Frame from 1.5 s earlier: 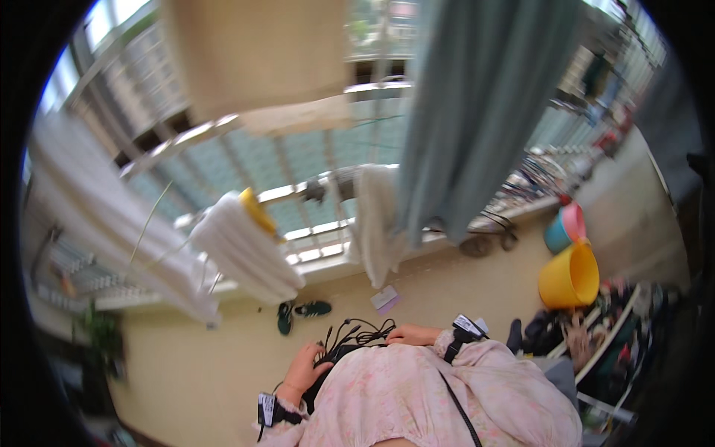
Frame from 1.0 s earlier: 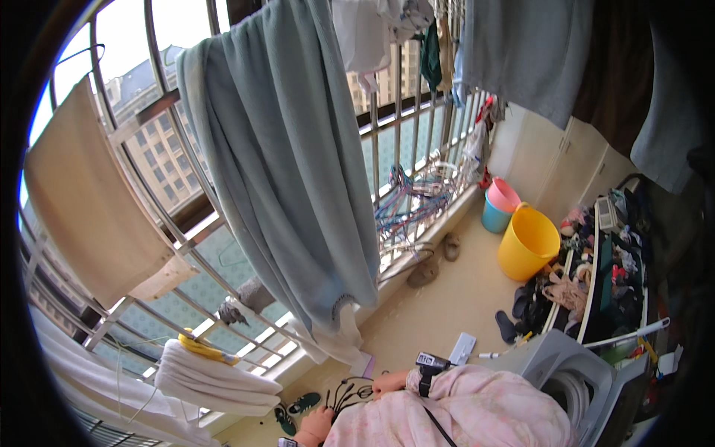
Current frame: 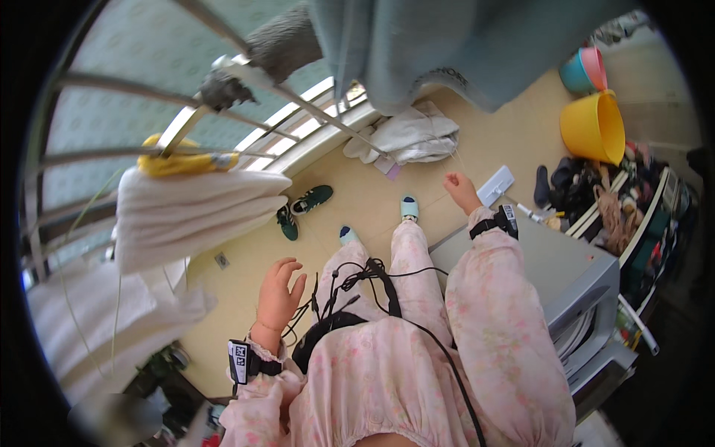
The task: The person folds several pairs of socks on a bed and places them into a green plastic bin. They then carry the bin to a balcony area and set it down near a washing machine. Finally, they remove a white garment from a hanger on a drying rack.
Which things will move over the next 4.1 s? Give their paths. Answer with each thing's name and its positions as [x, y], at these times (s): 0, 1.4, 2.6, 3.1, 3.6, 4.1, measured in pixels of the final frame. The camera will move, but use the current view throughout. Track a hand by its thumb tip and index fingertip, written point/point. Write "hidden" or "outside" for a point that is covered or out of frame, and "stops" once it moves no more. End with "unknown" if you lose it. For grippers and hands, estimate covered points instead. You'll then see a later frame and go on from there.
white towel: [409, 135] [513, 138] [397, 333] [303, 185] [243, 182] [255, 151]
pale pink wire hanger: hidden [535, 131] [565, 117] outside [220, 33] outside
left hand: [307, 281]/[302, 270] [363, 222]/[364, 208] [320, 299]/[288, 292] [196, 180]/[196, 210] [111, 159]/[130, 188] [158, 115]/[167, 144]
right hand: [442, 183]/[445, 176] [577, 135]/[570, 146] unknown

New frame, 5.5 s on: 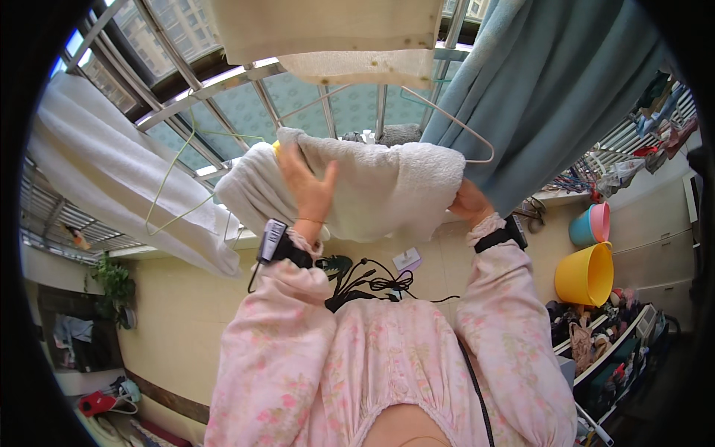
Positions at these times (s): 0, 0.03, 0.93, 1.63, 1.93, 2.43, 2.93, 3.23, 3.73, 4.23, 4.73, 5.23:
white towel: [380, 188] [383, 188] [412, 188] [392, 185] [392, 185] [392, 185] [392, 185] [392, 185] [392, 185] [392, 185] hidden hidden
left hand: [334, 159]/[296, 145] [349, 163]/[318, 144] [359, 158]/[349, 138] [312, 318]/[308, 314] [316, 337]/[310, 338] [281, 365]/[281, 367] [277, 365]/[278, 366] [281, 364]/[281, 366] [273, 368]/[269, 366] [254, 366]/[248, 364] [209, 369]/[210, 374] [188, 413]/[189, 417]
right hand: [445, 171]/[427, 169] [443, 171]/[425, 168] [496, 146]/[507, 146] [437, 270]/[436, 263] [370, 283]/[370, 279] [301, 336]/[304, 336] [292, 335]/[296, 334] [297, 337]/[301, 337] [289, 337]/[290, 336] [250, 320]/[252, 321] [206, 341]/[208, 339] [168, 386]/[171, 383]

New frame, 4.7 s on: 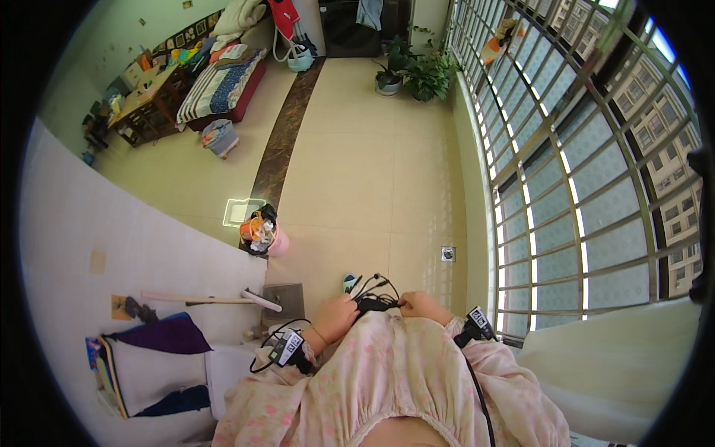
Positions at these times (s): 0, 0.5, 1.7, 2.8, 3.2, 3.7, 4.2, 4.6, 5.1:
left hand: [358, 315]/[351, 314] [281, 262]/[273, 262] [297, 108]/[293, 111] [301, 70]/[296, 77] [262, 63]/[260, 67] [250, 52]/[249, 55] [247, 37]/[247, 38] outside/[224, 1] outside
right hand: [399, 311]/[399, 306] [325, 240]/[330, 240] [328, 95]/[330, 99] [306, 66]/[306, 72] [272, 60]/[272, 64] [274, 43]/[274, 46] [273, 32]/[274, 35] [264, 30]/[265, 32] [248, 36]/[249, 39]

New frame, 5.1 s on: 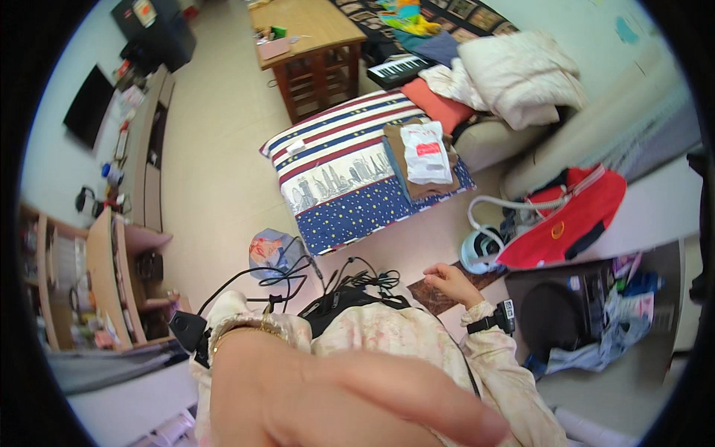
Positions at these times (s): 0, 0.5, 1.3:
right hand: [427, 279]/[424, 275] [358, 250]/[357, 249] [287, 175]/[293, 166]

